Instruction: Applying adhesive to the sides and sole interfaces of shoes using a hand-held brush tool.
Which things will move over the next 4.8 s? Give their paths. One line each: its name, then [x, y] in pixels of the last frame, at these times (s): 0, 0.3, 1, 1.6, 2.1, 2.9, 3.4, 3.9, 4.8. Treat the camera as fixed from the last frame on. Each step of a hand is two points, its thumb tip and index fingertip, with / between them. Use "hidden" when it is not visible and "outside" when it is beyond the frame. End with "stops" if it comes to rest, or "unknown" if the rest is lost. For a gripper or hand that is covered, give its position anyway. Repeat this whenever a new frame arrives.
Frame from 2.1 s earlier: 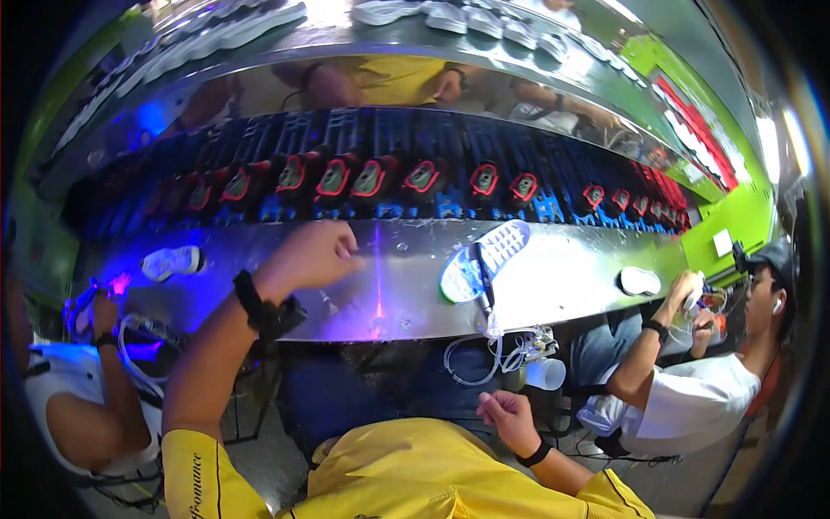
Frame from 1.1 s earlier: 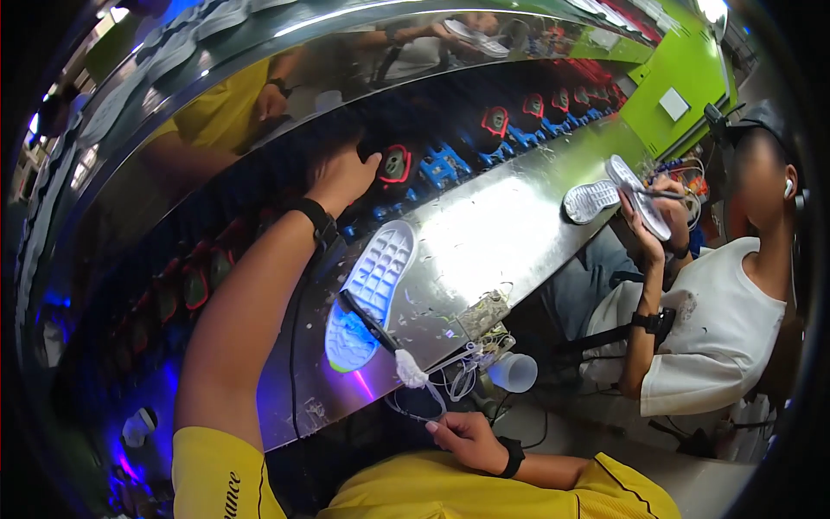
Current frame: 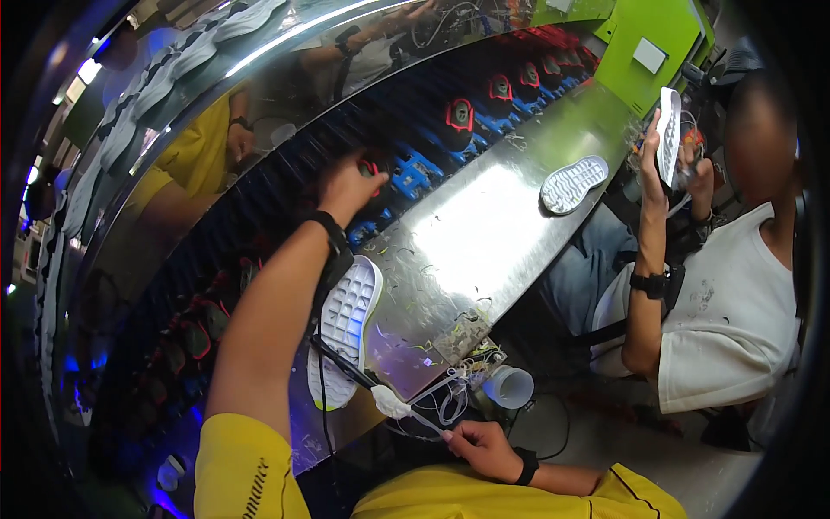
black-handled adhesive brush: [342, 365] [342, 365] [347, 345] [305, 418] [300, 431] [317, 479] [315, 499] [278, 466] [292, 436]
black shoe upper with red collar: [309, 190] [315, 188] [188, 479] [215, 490] [265, 499] [275, 498] [264, 497] [243, 466] [234, 451]
left hand: [387, 170]/[367, 150] [344, 187]/[326, 161] [153, 472]/[178, 442] [262, 469]/[210, 452] [304, 490]/[267, 483] [303, 487]/[271, 481] [299, 481]/[255, 469] [274, 462]/[235, 436] [259, 460]/[206, 416]
right hand: [444, 436]/[451, 448] [449, 435]/[456, 447] [387, 370]/[390, 357] [342, 434]/[340, 416] [328, 435]/[338, 435] [349, 477]/[348, 482] [355, 500]/[347, 493] [318, 463]/[309, 448] [325, 443]/[324, 432]

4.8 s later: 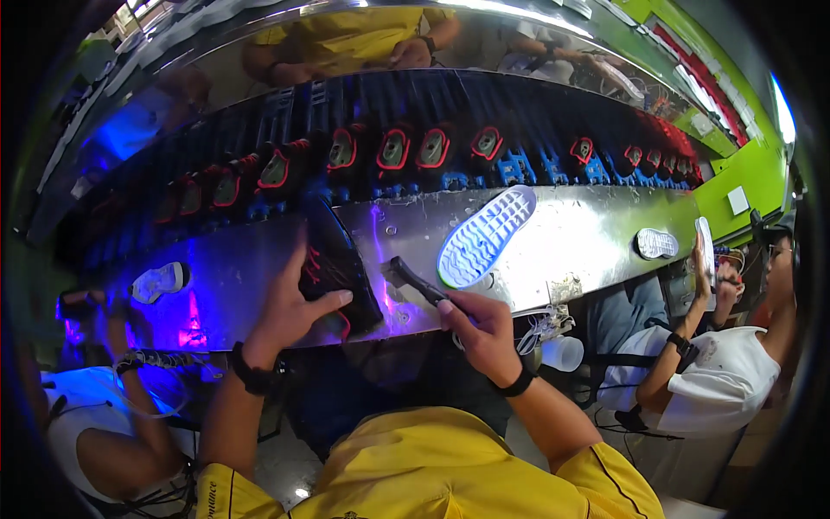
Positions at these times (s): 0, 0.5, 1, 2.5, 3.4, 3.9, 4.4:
black-handled adhesive brush: [418, 283] [433, 298] [440, 324] [491, 277] [598, 275] [577, 288] [525, 286]
black shoe upper with red collar: [337, 269] [370, 326] [359, 304] [404, 290] [578, 141] stops
black shoe upper with red collar: [432, 147] [432, 147] [432, 147] [432, 147] [459, 119] [467, 112] [392, 155]
left hand: [348, 295]/[308, 225] [374, 348]/[339, 259] [350, 297]/[332, 231] [375, 290]/[419, 310] [568, 146]/[560, 116] [500, 139]/[489, 127] [385, 132]/[399, 127]
right hand: [442, 305]/[437, 298] [464, 321]/[462, 308] [479, 339]/[475, 328] [518, 290]/[512, 274] [605, 292]/[588, 290] [585, 307]/[576, 303] [541, 312]/[532, 307]

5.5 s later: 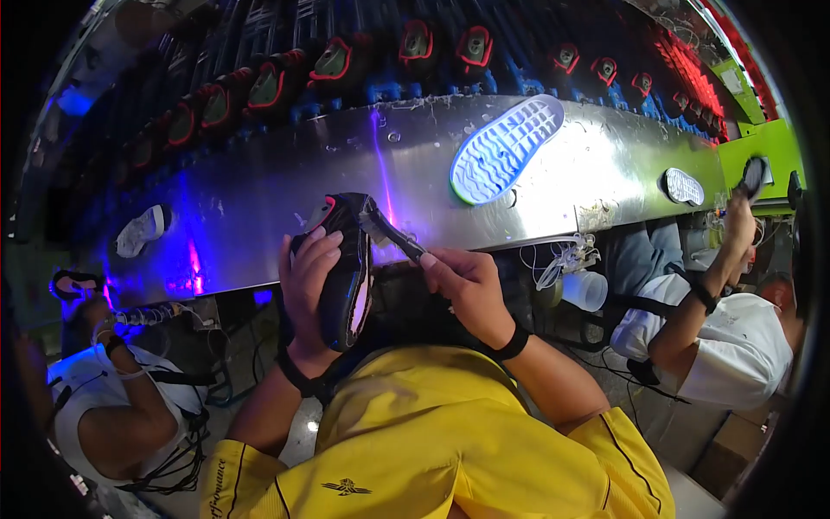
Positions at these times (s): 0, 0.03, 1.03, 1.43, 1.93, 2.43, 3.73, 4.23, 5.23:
black-handled adhesive brush: [396, 236] [395, 239] [470, 236] [433, 184] [414, 206] [434, 220] [463, 204] [475, 210] [604, 205]
black shoe upper with red collar: [342, 270] [342, 270] [397, 214] [363, 160] [338, 142] [357, 235] [350, 228] [370, 236] [553, 60]
left hand: [364, 278]/[337, 252] [364, 277]/[336, 251] [386, 236]/[389, 165] [378, 202]/[359, 136] [343, 193]/[318, 104] [364, 264]/[334, 171] [321, 214]/[371, 236] [330, 226]/[390, 251] [574, 63]/[564, 45]
right hand: [425, 257]/[415, 266] [425, 261]/[415, 270] [515, 267]/[516, 246] [464, 211]/[458, 191] [444, 229]/[442, 216] [474, 241]/[470, 227] [529, 220]/[525, 186] [518, 223]/[510, 205] [614, 229]/[601, 228]

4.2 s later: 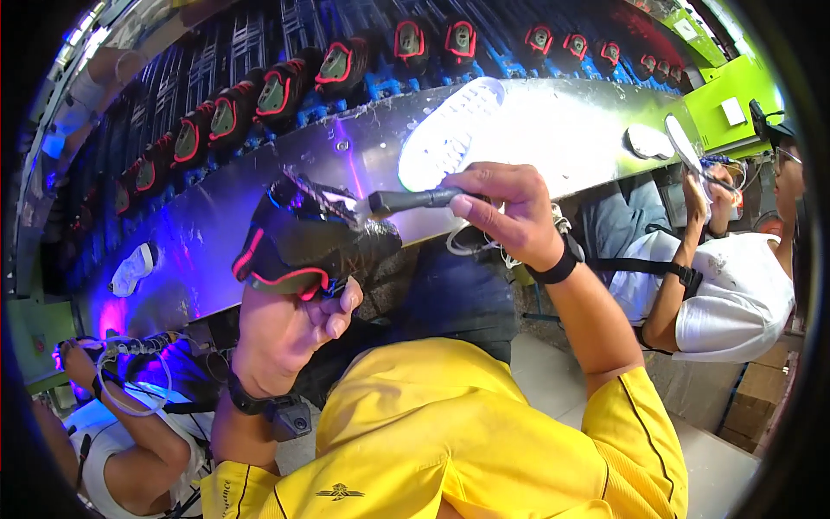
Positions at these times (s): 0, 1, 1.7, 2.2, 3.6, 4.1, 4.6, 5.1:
black-handled adhesive brush: [412, 200] [560, 173] [504, 187] [377, 224] [377, 283] [380, 232] [346, 204] [354, 204]
black shoe upper with red collar: [311, 239] [497, 41] [507, 38] stops
black shoe upper with red collar: [462, 39] hidden [400, 62] [284, 257] [303, 264] [312, 221] [277, 179] [276, 215]
left hand: [286, 236]/[341, 250] [518, 41]/[506, 24] [373, 49]/[381, 44] [320, 266]/[283, 222] [332, 269]/[302, 227] [322, 235]/[303, 181] [305, 215]/[278, 158] [294, 239]/[265, 178]
right hand: [454, 204]/[447, 189] [574, 195]/[560, 197] [523, 214]/[512, 211] [406, 247]/[410, 261] [408, 300]/[398, 294] [421, 251]/[418, 226] [372, 221]/[368, 207] [381, 226]/[374, 223]

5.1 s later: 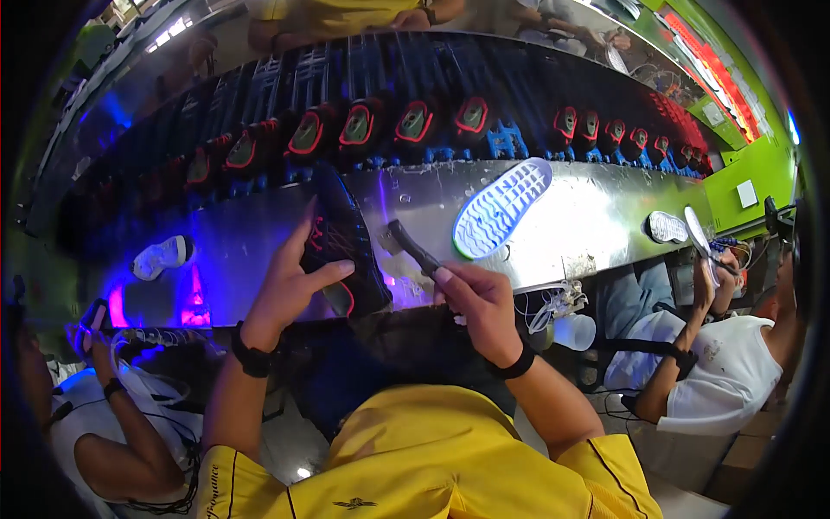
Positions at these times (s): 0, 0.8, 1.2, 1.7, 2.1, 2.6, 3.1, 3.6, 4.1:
black-handled adhesive brush: [415, 250] [440, 283] [441, 280] [456, 311] [476, 272] [478, 247] [483, 270] [539, 257] [588, 261]
black shoe upper with red collar: [345, 244] [363, 273] [374, 290] [364, 274] [385, 276] [388, 281] [407, 287] [499, 240] [550, 121]
right hand: [438, 275]/[428, 272] [470, 299]/[470, 287] [475, 302]/[474, 290] [495, 326]/[491, 310] [527, 291]/[526, 266] [521, 262]/[520, 235] [515, 283]/[508, 263] [564, 271]/[552, 267] [599, 282]/[591, 277]

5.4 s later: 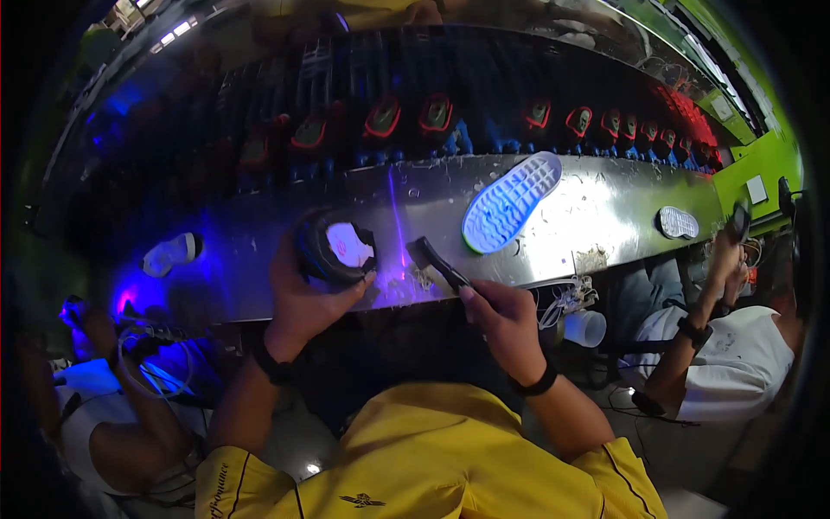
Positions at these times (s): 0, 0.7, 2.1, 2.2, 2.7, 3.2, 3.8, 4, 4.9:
black-handled adhesive brush: [438, 263] [394, 288] [424, 247] [415, 244] [405, 260] [411, 265] [427, 286] [439, 298] [476, 249]
black shoe upper with red collar: [336, 249] [347, 317] [371, 240] [365, 232] [344, 211] [361, 272] [362, 280] [357, 268] [379, 266]
left hand: [365, 275]/[328, 219] [364, 326]/[342, 299] [371, 264]/[363, 205] [371, 260]/[354, 202] [346, 254]/[326, 181] [355, 281]/[336, 221] [351, 280]/[339, 224] [341, 257]/[331, 217] [347, 254]/[386, 273]
right hand: [465, 290]/[463, 295] [420, 303]/[419, 312] [453, 268]/[449, 248] [441, 265]/[437, 248] [423, 279]/[423, 270] [438, 288]/[434, 283] [465, 303]/[462, 294] [479, 313]/[475, 301] [524, 261]/[522, 232]

